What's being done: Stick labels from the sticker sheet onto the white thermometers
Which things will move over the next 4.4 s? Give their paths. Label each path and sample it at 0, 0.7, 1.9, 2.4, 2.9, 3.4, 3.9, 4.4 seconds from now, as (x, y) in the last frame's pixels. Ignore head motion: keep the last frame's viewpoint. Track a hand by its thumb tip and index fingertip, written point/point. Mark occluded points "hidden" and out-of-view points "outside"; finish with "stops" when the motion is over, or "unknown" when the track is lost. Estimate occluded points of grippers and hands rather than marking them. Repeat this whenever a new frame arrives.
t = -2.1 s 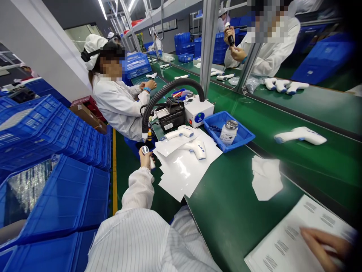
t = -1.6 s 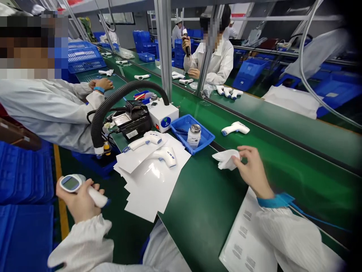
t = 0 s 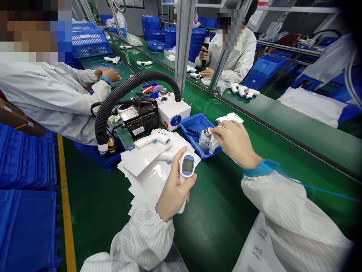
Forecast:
white and blue infrared thermometer: (186, 173) (192, 169) (88, 192) (133, 196) (189, 201) (268, 259) (271, 258) (274, 260)
white wiping cloth: (215, 140) (205, 162) (219, 173) stops
left hand: (198, 172)/(185, 148) (201, 170)/(188, 145) (104, 177)/(82, 164) unknown
right hand: (215, 130)/(211, 131) (210, 160)/(196, 154) (228, 195)/(223, 183) (276, 233)/(266, 214) (282, 269)/(279, 253) outside outside outside

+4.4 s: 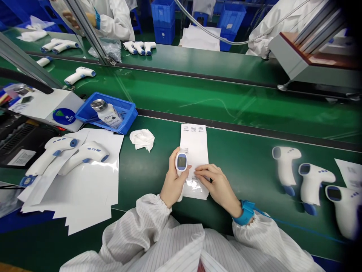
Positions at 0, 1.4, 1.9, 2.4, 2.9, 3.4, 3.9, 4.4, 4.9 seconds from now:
white and blue infrared thermometer: (182, 168) (189, 167) (189, 167) (190, 167) (190, 168) (191, 170) (190, 169) (197, 87) (186, 81)
white and blue infrared thermometer: hidden hidden hidden (272, 114) (272, 114) (272, 114) (272, 114) (272, 114) (241, 99)
left hand: (189, 165)/(180, 148) (198, 170)/(188, 149) (197, 173)/(189, 149) (192, 169)/(188, 149) (192, 167)/(188, 149) (195, 174)/(189, 149) (197, 181)/(187, 146) (185, 155)/(179, 137) (169, 142)/(166, 130)
right hand: (198, 174)/(193, 175) (196, 158)/(195, 160) (197, 158)/(195, 160) (197, 157)/(196, 159) (196, 157)/(195, 159) (194, 152)/(191, 155) (186, 171)/(189, 149) (195, 106)/(204, 99) (234, 119)/(239, 109)

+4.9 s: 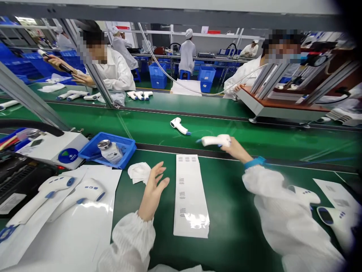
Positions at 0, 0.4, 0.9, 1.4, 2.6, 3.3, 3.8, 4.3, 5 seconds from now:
white and blue infrared thermometer: (217, 141) (170, 186) (170, 191) (172, 192) (188, 201) (187, 202) (188, 206) (183, 189) (181, 126)
white and blue infrared thermometer: hidden hidden hidden hidden (239, 149) (239, 149) (239, 149) (239, 149) (233, 137)
left hand: (167, 175)/(164, 163) (177, 186)/(166, 164) (180, 189)/(170, 172) (182, 190)/(172, 172) (195, 210)/(184, 180) (190, 200)/(183, 181) (189, 202)/(180, 182) (188, 202)/(175, 165) (152, 184)/(152, 175)
right hand: (220, 149)/(223, 141) (190, 193)/(187, 185) (187, 207)/(183, 209) (190, 246)/(192, 246) (191, 189)/(192, 192) (190, 191)/(190, 189) (186, 185)/(185, 189) (184, 200)/(180, 182) (226, 140)/(230, 135)

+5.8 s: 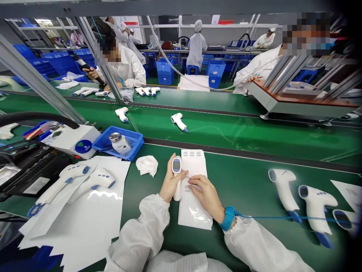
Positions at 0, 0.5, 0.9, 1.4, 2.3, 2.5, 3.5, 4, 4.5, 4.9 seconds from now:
white and blue infrared thermometer: (177, 173) (178, 171) (186, 181) (189, 181) (191, 182) (191, 183) (146, 166) (182, 123) (161, 119) (161, 119)
white and blue infrared thermometer: (63, 180) (63, 180) (63, 180) (63, 180) (63, 180) (63, 180) (63, 180) (68, 177) (27, 214) (142, 172)
left hand: (186, 171)/(174, 155) (187, 171)/(177, 155) (196, 181)/(185, 163) (196, 187)/(187, 166) (193, 183)/(186, 167) (191, 182)/(185, 167) (174, 172)/(168, 154) (66, 180)/(59, 180) (71, 204)/(79, 176) (146, 181)/(144, 165)
right hand: (191, 185)/(187, 184) (190, 188)/(188, 190) (195, 186)/(197, 188) (194, 173)/(194, 175) (194, 172)/(194, 174) (194, 173)/(194, 174) (180, 174)/(179, 168) (189, 136)/(191, 130) (189, 170)/(188, 167) (190, 171)/(187, 173)

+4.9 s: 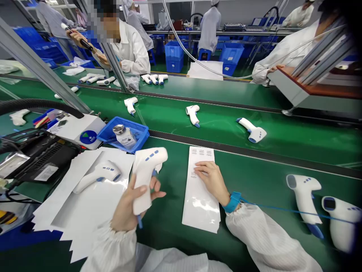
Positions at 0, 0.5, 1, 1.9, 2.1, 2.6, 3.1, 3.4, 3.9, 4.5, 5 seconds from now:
white and blue infrared thermometer: (145, 172) (175, 159) (181, 154) (200, 186) (199, 186) (199, 186) (199, 186) (199, 187) (199, 188) (198, 187) (195, 172)
left hand: (149, 183)/(148, 163) (182, 176)/(175, 142) (188, 155)/(188, 146) (207, 191)/(197, 166) (206, 192)/(197, 165) (206, 192)/(197, 165) (206, 191)/(197, 165) (205, 191)/(197, 166) (201, 182)/(195, 166) (201, 181)/(197, 167) (198, 170)/(196, 163)
right hand: (196, 170)/(194, 171) (194, 171)/(194, 174) (195, 169)/(196, 169) (208, 183)/(208, 187) (206, 176)/(207, 180) (205, 174)/(205, 177) (205, 175)/(205, 176) (207, 175)/(206, 178) (205, 174)/(204, 176) (203, 172)/(202, 174) (204, 170)/(206, 172)

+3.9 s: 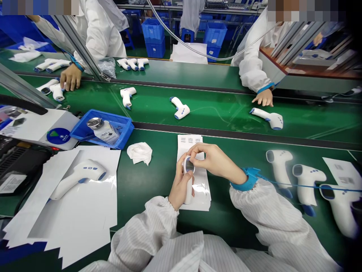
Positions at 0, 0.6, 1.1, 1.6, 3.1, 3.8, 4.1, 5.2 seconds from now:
white and blue infrared thermometer: (189, 174) (189, 173) (184, 159) (179, 157) (136, 163) (121, 148) (111, 147) hidden
white and blue infrared thermometer: (180, 109) (180, 109) (180, 109) (180, 109) (180, 109) (180, 109) (180, 109) (90, 83)
white and blue infrared thermometer: (269, 118) (269, 118) (269, 118) (269, 118) (217, 113) (234, 146) stops
left hand: (191, 168)/(184, 154) (191, 167)/(186, 155) (187, 157)/(184, 150) (184, 158)/(180, 150) (157, 169)/(139, 137) (136, 146)/(132, 130) (120, 142)/(120, 133) unknown
right hand: (194, 160)/(193, 162) (192, 158)/(191, 161) (193, 156)/(195, 158) (188, 166)/(190, 157) (211, 117)/(230, 111) (206, 116)/(205, 114) (135, 102)/(147, 99) (116, 99)/(122, 96)

